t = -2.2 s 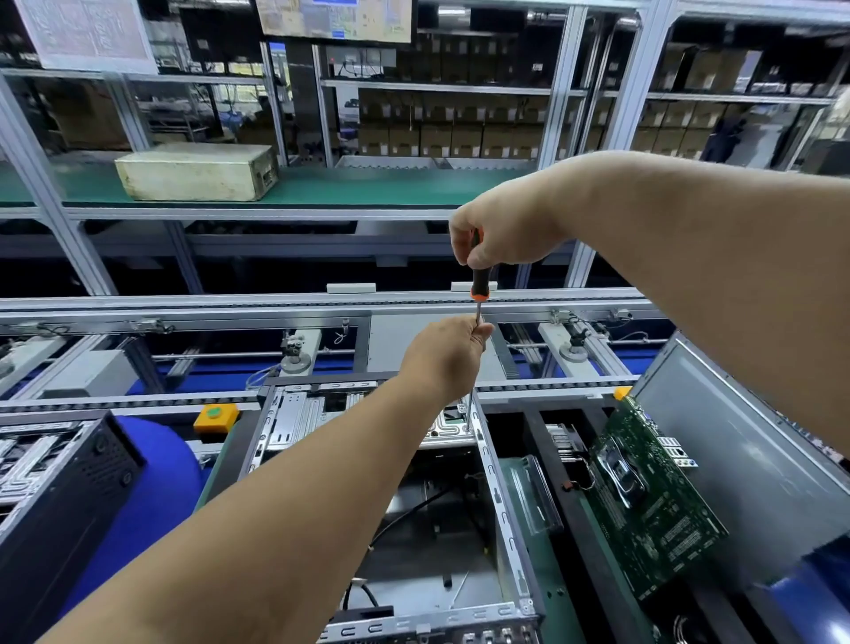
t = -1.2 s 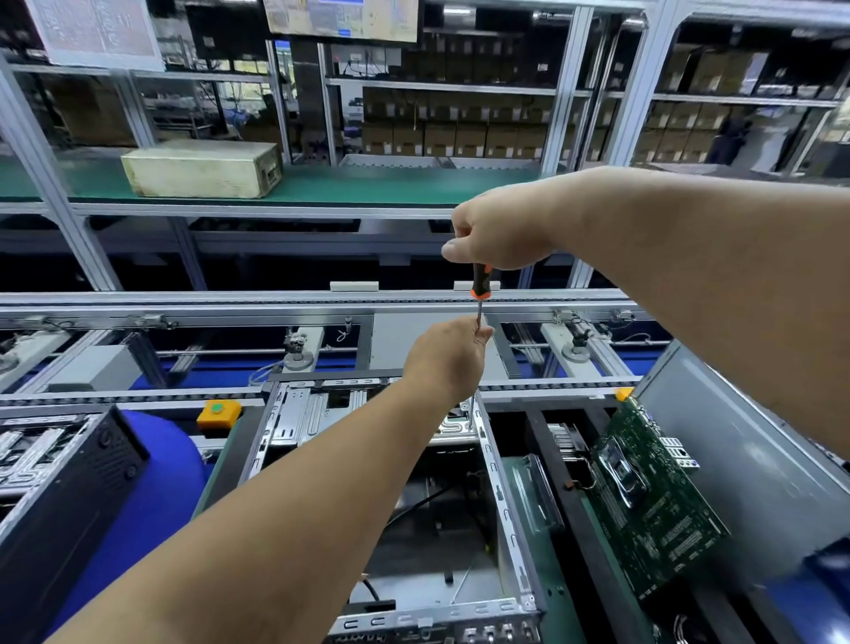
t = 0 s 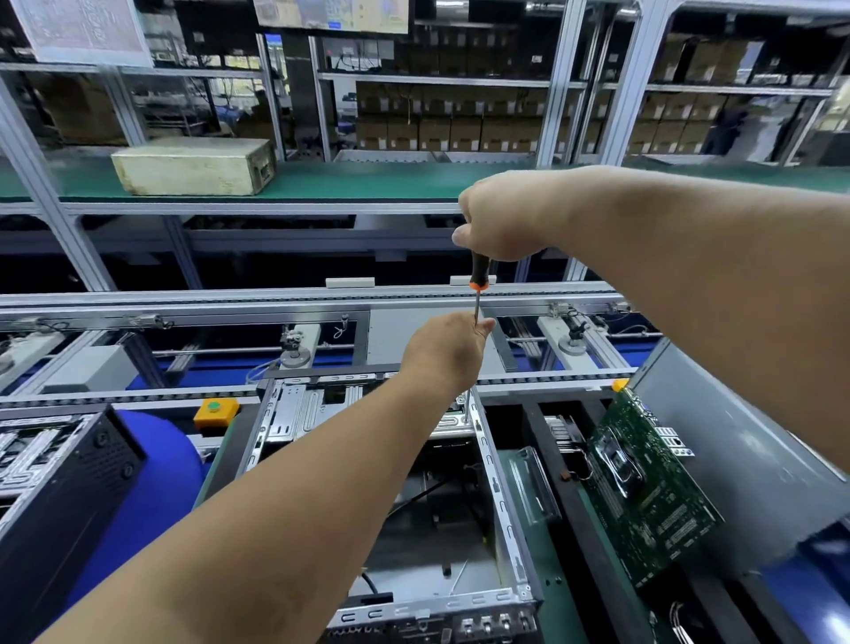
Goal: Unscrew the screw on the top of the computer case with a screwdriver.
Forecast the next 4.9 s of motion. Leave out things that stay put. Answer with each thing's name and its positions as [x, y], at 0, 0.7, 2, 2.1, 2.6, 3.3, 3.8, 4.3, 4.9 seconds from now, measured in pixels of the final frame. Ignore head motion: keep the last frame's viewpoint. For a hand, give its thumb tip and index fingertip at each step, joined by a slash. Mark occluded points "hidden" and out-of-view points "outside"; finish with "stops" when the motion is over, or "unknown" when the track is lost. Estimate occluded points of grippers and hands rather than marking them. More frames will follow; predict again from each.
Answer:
left hand: [487, 315]/[469, 347] [478, 321]/[469, 343] [484, 323]/[474, 342] [481, 321]/[478, 340] [485, 322]/[477, 343] [481, 324]/[471, 346] [482, 323]/[469, 345] [486, 324]/[468, 348] [480, 332]/[473, 349]
right hand: [458, 231]/[480, 235] [439, 214]/[490, 232] [486, 227]/[492, 242] [477, 233]/[472, 250] [460, 224]/[498, 241] [447, 241]/[477, 237] [452, 234]/[476, 231] [455, 260]/[450, 251] [475, 251]/[467, 241]

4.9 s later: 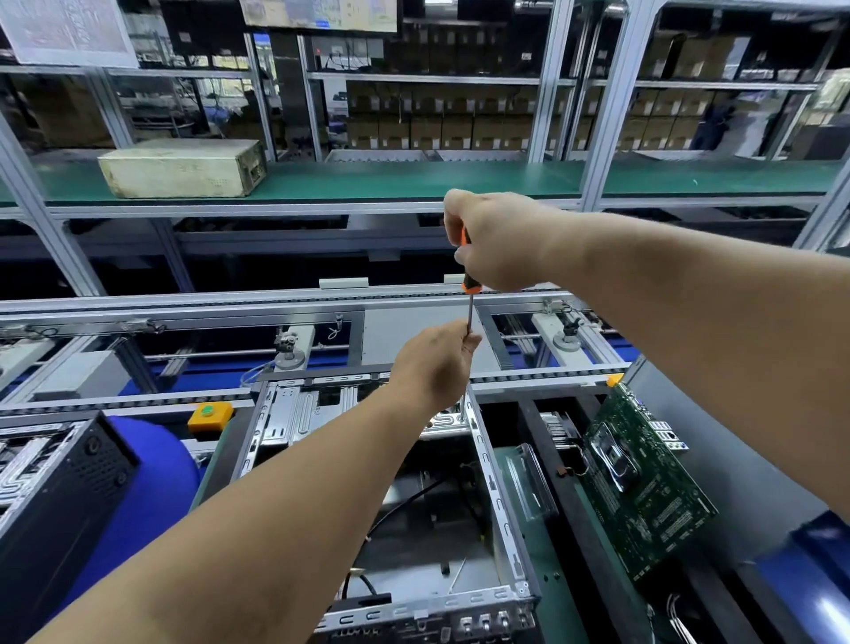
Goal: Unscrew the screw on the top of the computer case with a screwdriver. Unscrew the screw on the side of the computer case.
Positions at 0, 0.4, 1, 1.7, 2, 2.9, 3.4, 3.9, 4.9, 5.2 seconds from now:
orange and black screwdriver: [471, 289] [466, 290] [475, 271] [490, 298] [491, 292] [530, 301] [425, 474] [349, 494] [348, 490] [417, 459]
hard drive with green circuit board: hidden hidden hidden hidden hidden hidden hidden hidden [425, 484] [485, 463]
left hand: [474, 331]/[467, 348] [475, 330]/[457, 355] [385, 377]/[415, 410] [411, 427]/[423, 428] [411, 428]/[421, 435] [356, 442]/[375, 460] [444, 448]/[453, 481] [357, 488]/[361, 497] [360, 488]/[358, 501] [427, 461]/[431, 476]
right hand: [467, 249]/[459, 240] [446, 264]/[453, 227] [464, 233]/[473, 198] [481, 269]/[489, 237] [488, 255]/[498, 221] [568, 277]/[605, 267] [426, 504]/[428, 508] [429, 460]/[418, 472] [425, 508]/[421, 506] [488, 475]/[484, 477]

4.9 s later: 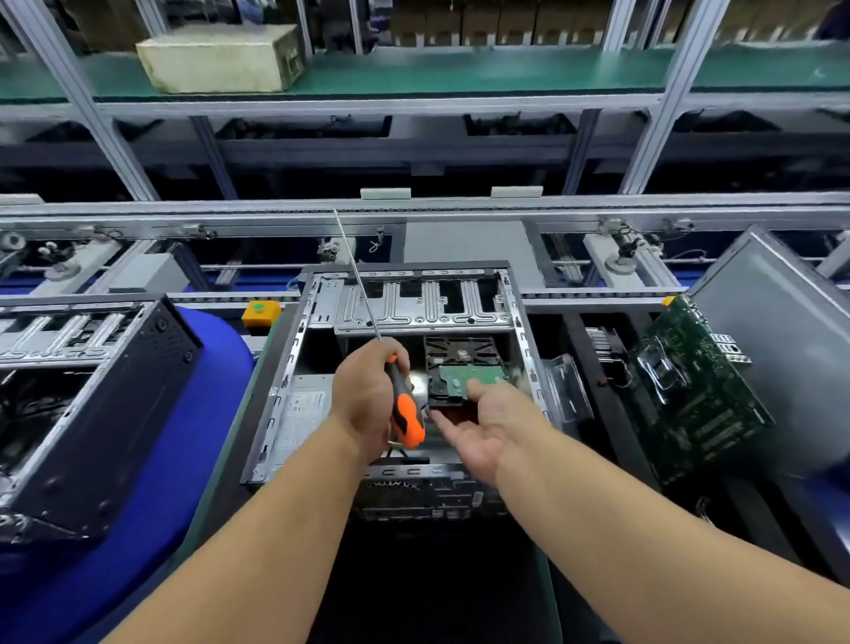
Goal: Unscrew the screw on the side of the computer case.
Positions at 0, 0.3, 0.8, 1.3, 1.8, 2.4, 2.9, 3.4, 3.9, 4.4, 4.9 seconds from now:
orange and black screwdriver: [392, 361] [463, 332] [742, 394] outside outside outside [832, 459] [800, 415] [685, 476] [624, 522] [622, 446]
hard drive with green circuit board: [465, 370] [529, 347] [825, 440] outside outside [843, 547] [843, 549] stops
bunch of small screws: hidden hidden hidden hidden hidden hidden hidden hidden [537, 386] [449, 389] [383, 378]
left hand: [404, 361]/[401, 372] [473, 334]/[476, 347] [753, 394]/[757, 412] outside outside outside [817, 447]/outside [763, 369]/[800, 411] [523, 361]/[551, 358] [441, 361]/[458, 371] [344, 344]/[387, 345]
right hand: [465, 390]/[460, 392] [533, 358]/[527, 363] [843, 429]/[823, 430] outside outside outside outside [843, 463]/[825, 421] [649, 477]/[653, 501] [598, 521]/[600, 545] [590, 441]/[583, 460]

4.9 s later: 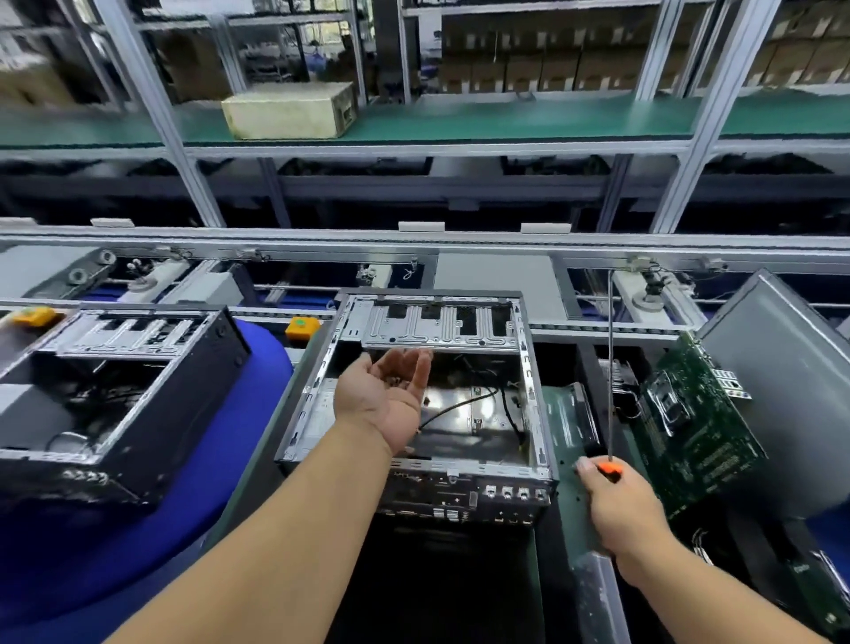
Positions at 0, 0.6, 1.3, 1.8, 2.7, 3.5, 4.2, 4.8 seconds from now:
orange and black screwdriver: [610, 465] [522, 359] [393, 382] [399, 381] [399, 381] [401, 382] [396, 381] [395, 372]
bunch of small screws: [396, 382] [280, 383] hidden hidden hidden hidden hidden hidden
left hand: [366, 352]/[401, 354] [252, 366]/[284, 352] [270, 457]/[275, 467] [304, 471]/[311, 461] [308, 476]/[311, 433] [300, 474]/[305, 454] [302, 458]/[311, 457] [289, 390]/[291, 395]
right hand: [580, 458]/[574, 475] [494, 353]/[491, 372] [366, 378]/[384, 401] [376, 379]/[392, 403] [375, 377]/[392, 404] [378, 379]/[394, 405] [375, 379]/[389, 406] [382, 366]/[372, 372]

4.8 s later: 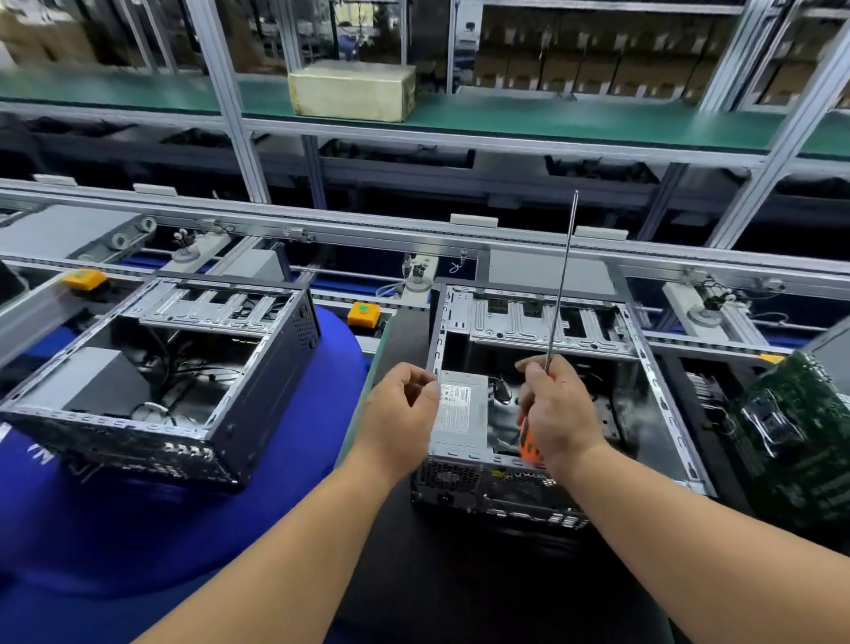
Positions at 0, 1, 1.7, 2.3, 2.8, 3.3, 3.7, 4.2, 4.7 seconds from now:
orange and black screwdriver: [546, 372] [388, 533] outside outside outside outside outside outside outside
left hand: [431, 381]/[435, 387] [382, 565]/[393, 552] outside outside outside outside outside outside outside
right hand: [531, 365]/[517, 369] [423, 385]/[427, 369] [391, 491]/[420, 507] [411, 498]/[437, 520] [420, 495]/[435, 521] [430, 513]/[447, 533] [429, 507]/[450, 534] [416, 512]/[442, 537] [415, 520]/[430, 534]

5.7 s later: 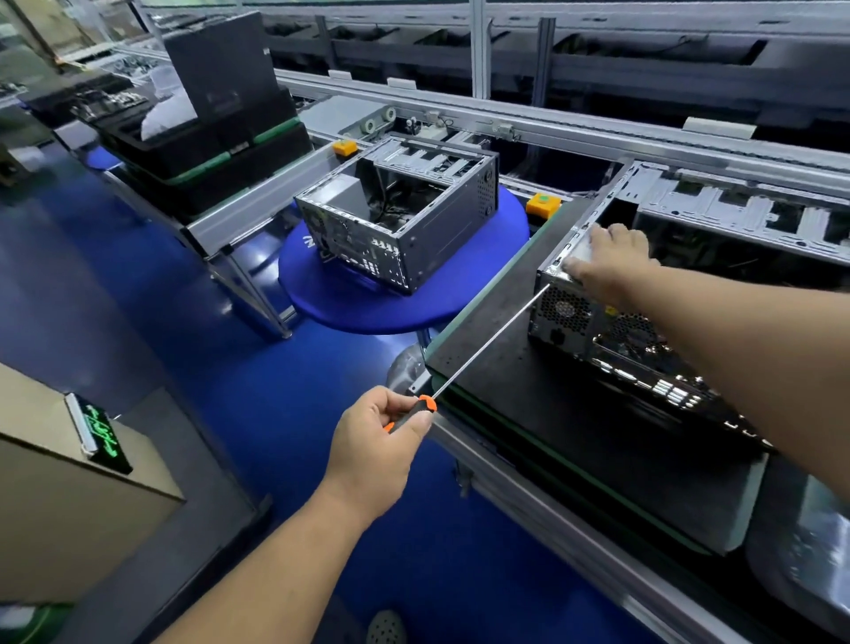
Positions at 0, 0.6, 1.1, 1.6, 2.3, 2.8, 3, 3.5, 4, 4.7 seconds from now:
orange and black screwdriver: [429, 401] [450, 420] [431, 403] [440, 410] [445, 414] [439, 411] [441, 413] [444, 419] [450, 422] [454, 423]
left hand: [424, 412]/[418, 416] [444, 432]/[453, 441] [428, 417]/[413, 432] [427, 407]/[445, 449] [445, 443]/[433, 429] [433, 432]/[426, 437] [435, 432]/[433, 442] [434, 463]/[439, 422] [433, 446]/[451, 428] [436, 449]/[442, 406]
right hand: [565, 260]/[595, 234] [565, 259]/[593, 232] [561, 287]/[556, 271] [535, 309]/[521, 301] [532, 296]/[527, 301] [533, 293]/[528, 300] [534, 295]/[523, 299] [537, 295]/[530, 300] stops

